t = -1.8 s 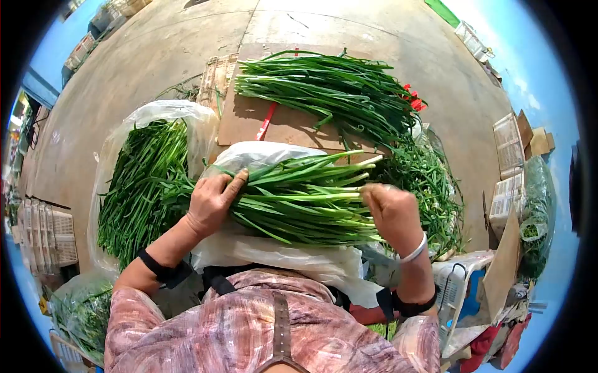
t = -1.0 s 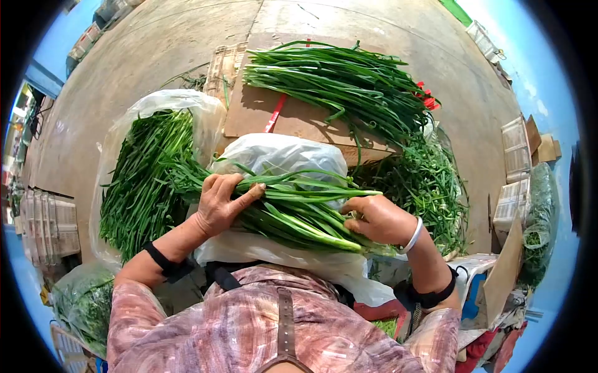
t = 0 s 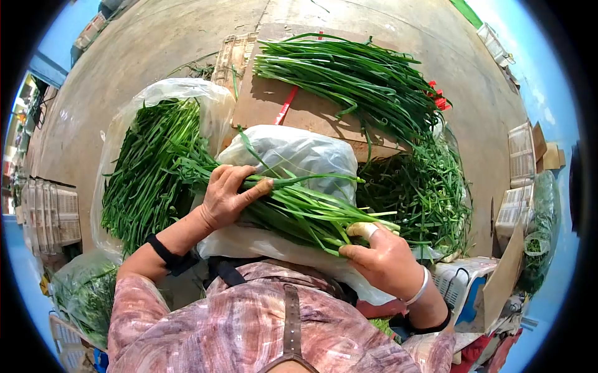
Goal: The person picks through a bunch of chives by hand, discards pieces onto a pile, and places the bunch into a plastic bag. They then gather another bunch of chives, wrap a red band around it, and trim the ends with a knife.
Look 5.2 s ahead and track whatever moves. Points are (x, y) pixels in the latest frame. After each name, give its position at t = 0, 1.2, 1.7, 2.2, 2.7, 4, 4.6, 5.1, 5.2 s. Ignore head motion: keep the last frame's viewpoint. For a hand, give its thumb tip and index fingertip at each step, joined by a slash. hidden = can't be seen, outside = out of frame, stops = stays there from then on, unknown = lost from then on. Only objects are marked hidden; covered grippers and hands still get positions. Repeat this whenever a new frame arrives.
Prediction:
small bunch of green chives: (285, 205) (281, 209) (292, 209) (292, 203) (278, 207) (279, 199) (282, 198) (272, 192) (263, 186)
left hand: (249, 192)/(270, 178) (250, 195)/(270, 186) (253, 193)/(274, 183) (251, 194)/(274, 188) (254, 207)/(267, 204) (246, 192)/(261, 175) (247, 192)/(261, 176) (242, 180)/(262, 146) (242, 176)/(266, 138)
right hand: (354, 259)/(348, 249) (358, 190)/(364, 182) (364, 200)/(363, 186) (468, 218)/(469, 216) (300, 171)/(307, 165) (340, 216)/(345, 210) (467, 216)/(469, 216) (265, 223)/(279, 151) (266, 212)/(274, 150)

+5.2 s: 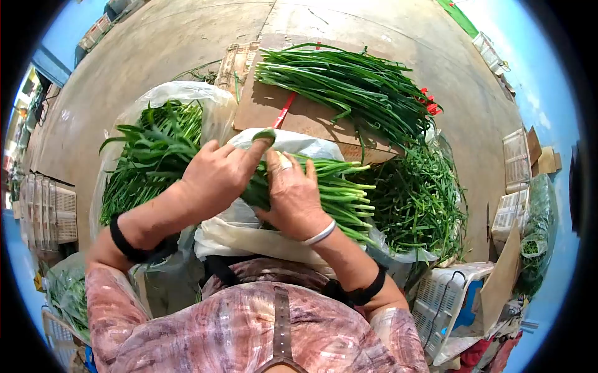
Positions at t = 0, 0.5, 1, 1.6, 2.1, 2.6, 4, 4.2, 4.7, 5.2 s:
small bunch of green chives: (262, 179) (435, 185) (488, 176) (396, 105) (352, 106) (357, 112) (357, 113) (358, 110) (360, 111) (355, 105)
left hand: (243, 168)/(266, 133) (467, 141)/(526, 130) (405, 153)/(407, 143) (362, 171)/(385, 170) (342, 134)/(367, 146) (354, 143)/(378, 152) (367, 166)/(378, 169) (369, 167)/(378, 168) stops
right hand: (264, 206)/(273, 147) (465, 129)/(456, 115) (507, 166)/(490, 132) (415, 77)/(382, 67) (375, 128)/(365, 134) (391, 134)/(394, 136) (467, 181)/(467, 182) (410, 133)/(413, 123) (414, 83)/(412, 88) (353, 108)/(357, 104)

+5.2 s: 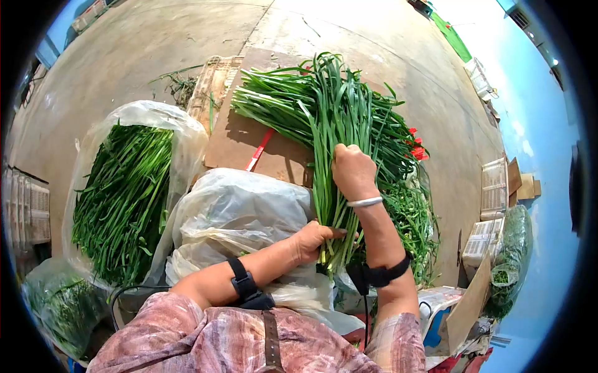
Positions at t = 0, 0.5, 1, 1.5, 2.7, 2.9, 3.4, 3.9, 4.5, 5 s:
small bunch of green chives: (338, 154) (344, 162) (347, 168) (345, 175) (373, 184) (375, 182) (391, 193) (368, 65) (383, 79) (426, 160)
left hand: (345, 230)/(354, 225) (342, 223)/(352, 225) (345, 227)/(349, 229) (348, 227)/(352, 229) (352, 235)/(342, 209) (349, 238)/(351, 213) (395, 178)/(398, 177) (370, 113)/(363, 55) (379, 101)/(360, 43) (366, 183)/(348, 139)
right hand: (336, 157)/(341, 152) (474, 190)/(471, 189) (365, 204)/(367, 208) (380, 226)/(372, 228) (379, 211)/(347, 200) (379, 214)/(346, 200) (371, 228)/(366, 208) (314, 149)/(321, 108) (329, 105)/(341, 89) (424, 147)/(414, 133)

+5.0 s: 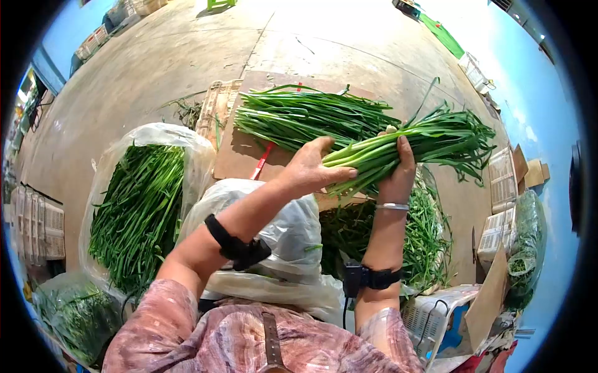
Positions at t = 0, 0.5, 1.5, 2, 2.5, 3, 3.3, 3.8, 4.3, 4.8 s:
small bunch of green chives: (406, 147) (444, 203) (458, 231) (416, 236) (336, 229) (304, 174) (337, 83) (298, 100) (308, 99) hidden
left hand: (351, 174)/(335, 140) (335, 194)/(343, 174) (419, 219)/(415, 179) (358, 247)/(373, 210) (260, 228)/(269, 214) (252, 174)/(275, 145) (249, 135)/(259, 81) (265, 122)/(276, 101) (262, 130)/(281, 91) (268, 111)/(278, 91)
right hand: (403, 136)/(393, 125) (443, 193)/(442, 179) (456, 223)/(461, 212) (419, 228)/(409, 216) (285, 260)/(310, 193) (312, 189)/(304, 153) (339, 92)/(331, 71) (289, 111)/(285, 95) (287, 91)/(289, 78) (291, 94)/(300, 81)

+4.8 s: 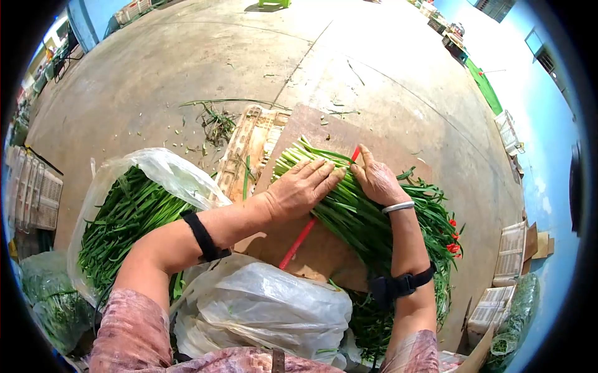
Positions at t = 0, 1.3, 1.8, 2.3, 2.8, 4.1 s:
large bundle of green chives: (364, 203) (366, 214) (375, 215) (380, 212) (380, 215) (364, 224)
red band: (301, 239) (299, 242) (306, 225) (327, 199) (331, 193) (321, 217)
left hand: (322, 187)/(344, 166) (307, 205)/(338, 163) (306, 205)/(348, 166) (308, 205)/(345, 166) (349, 167)/(336, 165) (327, 184)/(322, 193)
right hand: (353, 163)/(365, 145) (344, 173)/(343, 170) (297, 255)/(293, 248) (342, 184)/(344, 181) (351, 176)/(350, 171) (334, 192)/(335, 191)

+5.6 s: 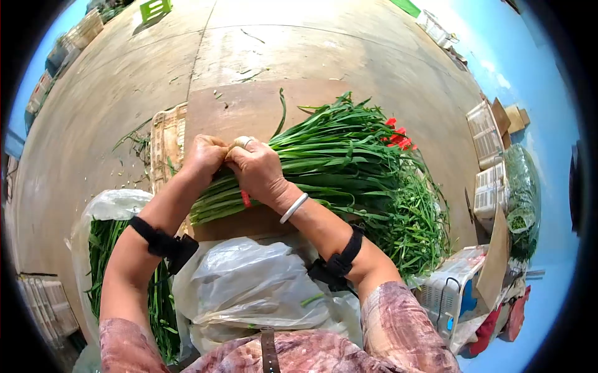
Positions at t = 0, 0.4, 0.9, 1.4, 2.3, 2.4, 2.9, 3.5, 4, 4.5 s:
large bundle of green chives: (304, 166) (308, 163) (304, 156) (290, 155) (287, 153) (290, 153) (291, 153) (287, 154) (287, 154) (300, 151)
red band: (245, 196) (242, 184) (235, 176) (233, 171) (215, 148) (233, 175) (235, 170) (231, 150) (233, 166) (236, 165)
left hand: (233, 148)/(235, 153) (234, 143)/(237, 148) (226, 136)/(230, 137) (221, 138)/(221, 145) (236, 169)/(238, 160) (231, 167)/(237, 159) (231, 152)/(237, 138) (238, 173)/(240, 164) (224, 164)/(227, 138) (228, 147)/(226, 127)
right hand: (232, 158)/(233, 156) (237, 157)/(236, 151) (227, 150)/(229, 147) (238, 151)/(242, 149) (232, 142)/(237, 132) (241, 161)/(247, 143) (247, 154)/(249, 153) (234, 133)/(238, 131) (245, 135)/(250, 115) (243, 144)/(244, 140)

